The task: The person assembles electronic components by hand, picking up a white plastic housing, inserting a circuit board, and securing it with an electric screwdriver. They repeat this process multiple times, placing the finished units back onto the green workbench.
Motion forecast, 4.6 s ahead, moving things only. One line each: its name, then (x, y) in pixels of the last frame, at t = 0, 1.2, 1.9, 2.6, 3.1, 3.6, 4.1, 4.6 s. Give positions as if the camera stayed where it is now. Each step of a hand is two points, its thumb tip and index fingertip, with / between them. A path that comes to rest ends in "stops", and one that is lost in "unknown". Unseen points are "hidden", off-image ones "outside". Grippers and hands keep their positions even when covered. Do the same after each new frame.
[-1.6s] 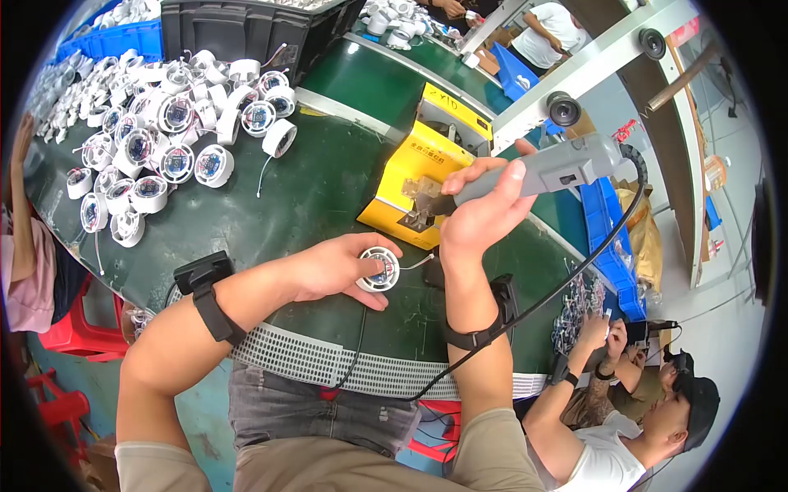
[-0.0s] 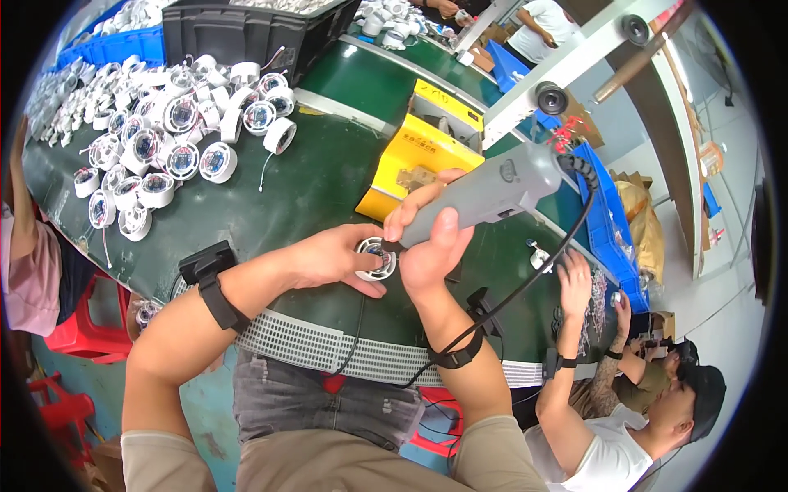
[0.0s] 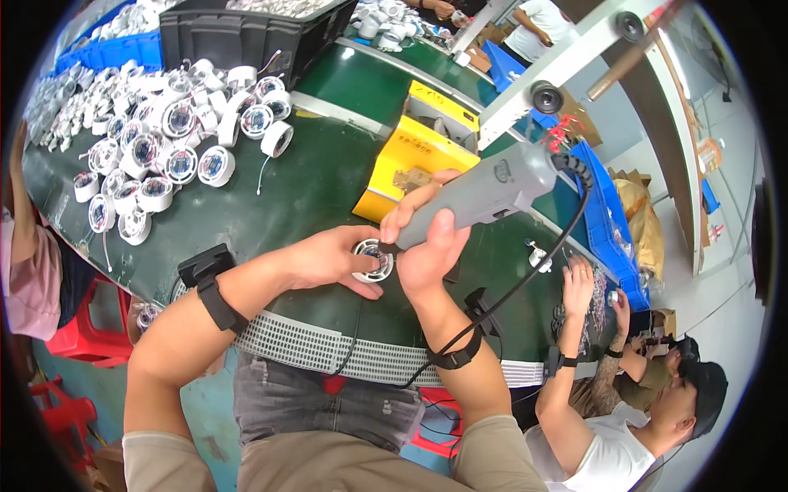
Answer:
gray electric screwdriver: (478, 196) (435, 168) (435, 168) (435, 168) (435, 168) (435, 168) (439, 168) (518, 161)
round white housing with circuit board: (371, 260) (265, 149) stops
round white housing with circuit board: (539, 258) (476, 240) (389, 282) (392, 276) (394, 276) (394, 277) (365, 262) (352, 247)
left hand: (380, 262)/(390, 248) (368, 278)/(381, 252) (384, 293)/(409, 261) (386, 311)/(417, 242) (388, 313)/(416, 243) (393, 307)/(411, 246) (374, 257)/(380, 247) (359, 241)/(365, 239)
right hand: (451, 212)/(439, 173) (457, 262)/(486, 221) (411, 304)/(420, 235) (407, 287)/(410, 273) (401, 285)/(411, 269) (398, 283)/(407, 256) (392, 203)/(433, 158) (491, 150)/(510, 126)

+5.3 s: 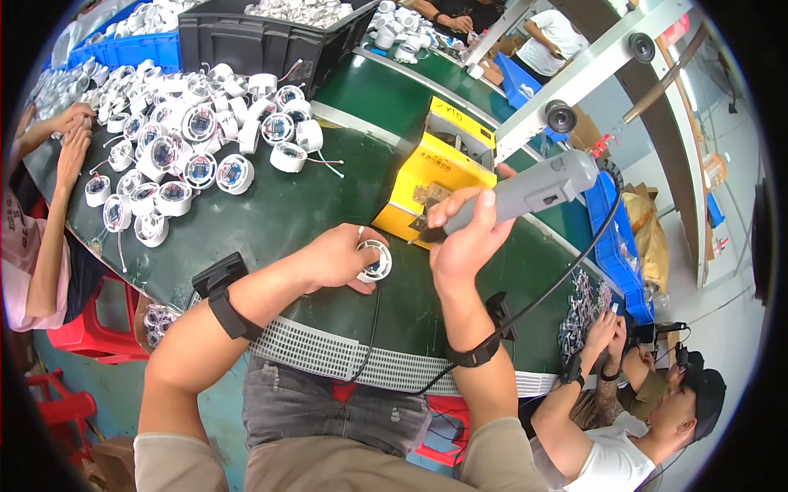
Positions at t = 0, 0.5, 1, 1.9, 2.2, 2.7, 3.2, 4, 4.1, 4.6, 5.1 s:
gray electric screwdriver: (517, 196) (487, 218) (473, 218) (464, 186) (464, 186) (464, 186) (464, 186) (464, 186) (464, 186) (464, 186) (460, 180)
round white housing with circuit board: (372, 260) (371, 260) (370, 261) (308, 167) stops
round white housing with circuit board: hidden hidden hidden (549, 274) (500, 264) (398, 284) (407, 267) (417, 275) (417, 277) (397, 285) (384, 276)
left hand: (380, 254)/(386, 252) (380, 251)/(384, 253) (381, 250)/(382, 251) (364, 227)/(372, 206) (408, 285)/(416, 267) (401, 273)/(422, 258) (403, 285)/(419, 238) (414, 294)/(433, 247) (416, 300)/(432, 243) (402, 303)/(416, 265) (382, 278)/(397, 258)
right hand: (488, 189)/(496, 163) (453, 218)/(463, 183) (431, 223)/(441, 187) (538, 279)/(555, 276) (490, 286)/(508, 278) (418, 296)/(452, 248) (421, 296)/(424, 278) (417, 284)/(433, 271) (416, 281)/(438, 257) (407, 290)/(406, 269) (414, 210)/(456, 168)

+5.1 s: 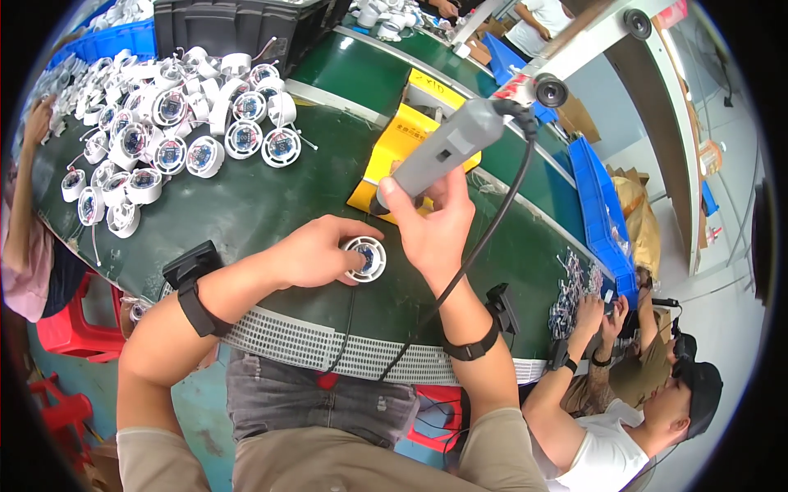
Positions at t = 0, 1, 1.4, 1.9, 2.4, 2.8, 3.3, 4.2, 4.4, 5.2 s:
gray electric screwdriver: (441, 153) (515, 153) (452, 184) (439, 185) (473, 200) (439, 153) stops
round white housing with circuit board: (362, 258) (349, 242) (349, 242) (350, 244) (318, 173) (282, 146) stops
round white housing with circuit board: hidden hidden hidden hidden hidden (550, 265) (525, 253) (382, 243) (388, 243) (400, 261)
left hand: (361, 261)/(377, 240) (347, 242)/(360, 231) (349, 238)/(363, 235) (349, 239)/(364, 235) (309, 189)/(326, 160) (317, 195)/(324, 178) (354, 264)/(359, 255) (372, 257)/(398, 206) (368, 252)/(394, 202) (388, 275)/(410, 210)
right hand: (393, 187)/(438, 142) (479, 145)/(490, 127) (423, 187)/(436, 149) (406, 193)/(416, 158) (412, 201)/(431, 167) (508, 210)/(531, 207) (513, 261)/(525, 255) (423, 271)/(433, 251) (404, 275)/(405, 252) (398, 276)/(407, 258)

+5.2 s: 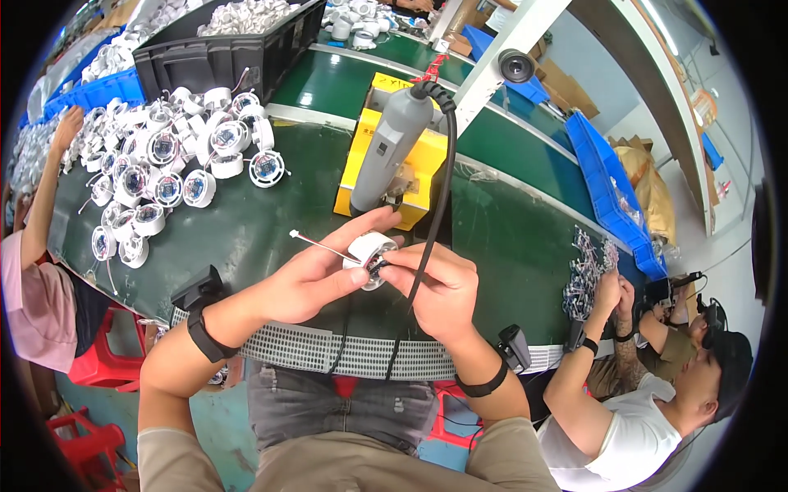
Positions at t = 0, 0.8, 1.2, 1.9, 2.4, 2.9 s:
gray electric screwdriver: (392, 148) (392, 148) (460, 143) (459, 127) (401, 165) (384, 172)
round white housing with circuit board: (372, 258) (350, 247) (337, 247) stops
left hand: (367, 274)/(386, 209) (362, 243)/(374, 224) (348, 243)/(359, 234) stops
right hand: (383, 274)/(388, 255) (383, 237)/(397, 195) (436, 146)/(475, 112) (441, 132)/(461, 113) (388, 180)/(406, 145) (367, 190)/(387, 153)

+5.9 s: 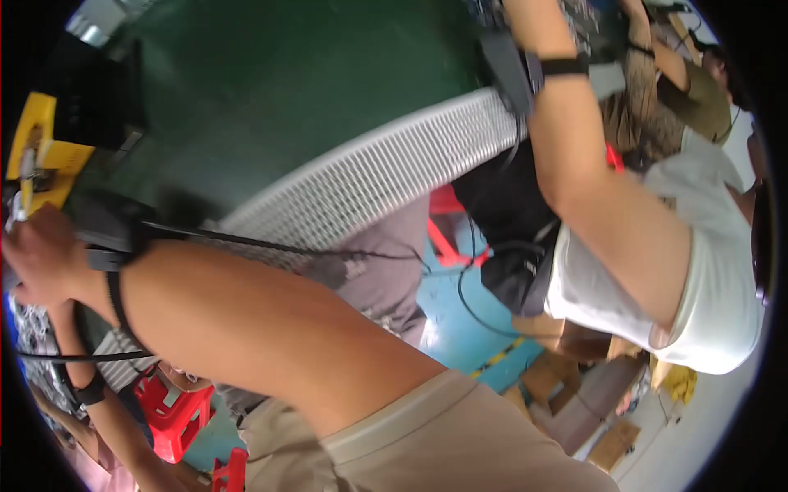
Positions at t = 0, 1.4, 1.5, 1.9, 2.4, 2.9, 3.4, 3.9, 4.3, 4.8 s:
round white housing with circuit board: hidden (47, 304) (40, 295) (21, 290) hidden (23, 303) (44, 279) (52, 265) (70, 241) (73, 239)

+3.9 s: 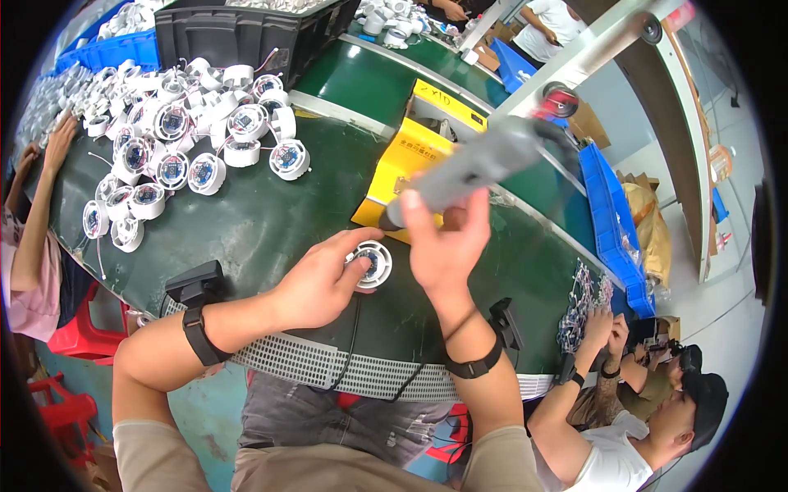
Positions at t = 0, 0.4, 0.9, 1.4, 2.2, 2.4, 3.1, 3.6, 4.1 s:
gray electric screwdriver: (462, 173) (535, 172) (522, 176) (470, 196) (458, 199) (460, 206) (388, 176) (445, 183) (445, 183)
round white housing with circuit board: (368, 264) (355, 251) (353, 250) (354, 249) (353, 249) (352, 252) (294, 155) (297, 167) (297, 167)
round white housing with circuit board: hidden hidden hidden hidden hidden hidden (561, 268) (541, 268) (446, 270)
left hand: (367, 264)/(379, 236) (354, 247)/(362, 232) (353, 244)/(357, 231) (354, 238)/(364, 238) (355, 235)/(363, 235) (356, 238)/(363, 235) (301, 206)/(310, 179) (339, 246)/(342, 242) (379, 314)/(403, 256)
right hand: (418, 197)/(458, 154) (521, 160)/(527, 133) (499, 165)/(501, 142) (449, 192)/(447, 156) (417, 208)/(417, 169) (410, 224)/(415, 178) (407, 211)/(431, 179) (525, 279)/(544, 266) (429, 284)/(458, 276)

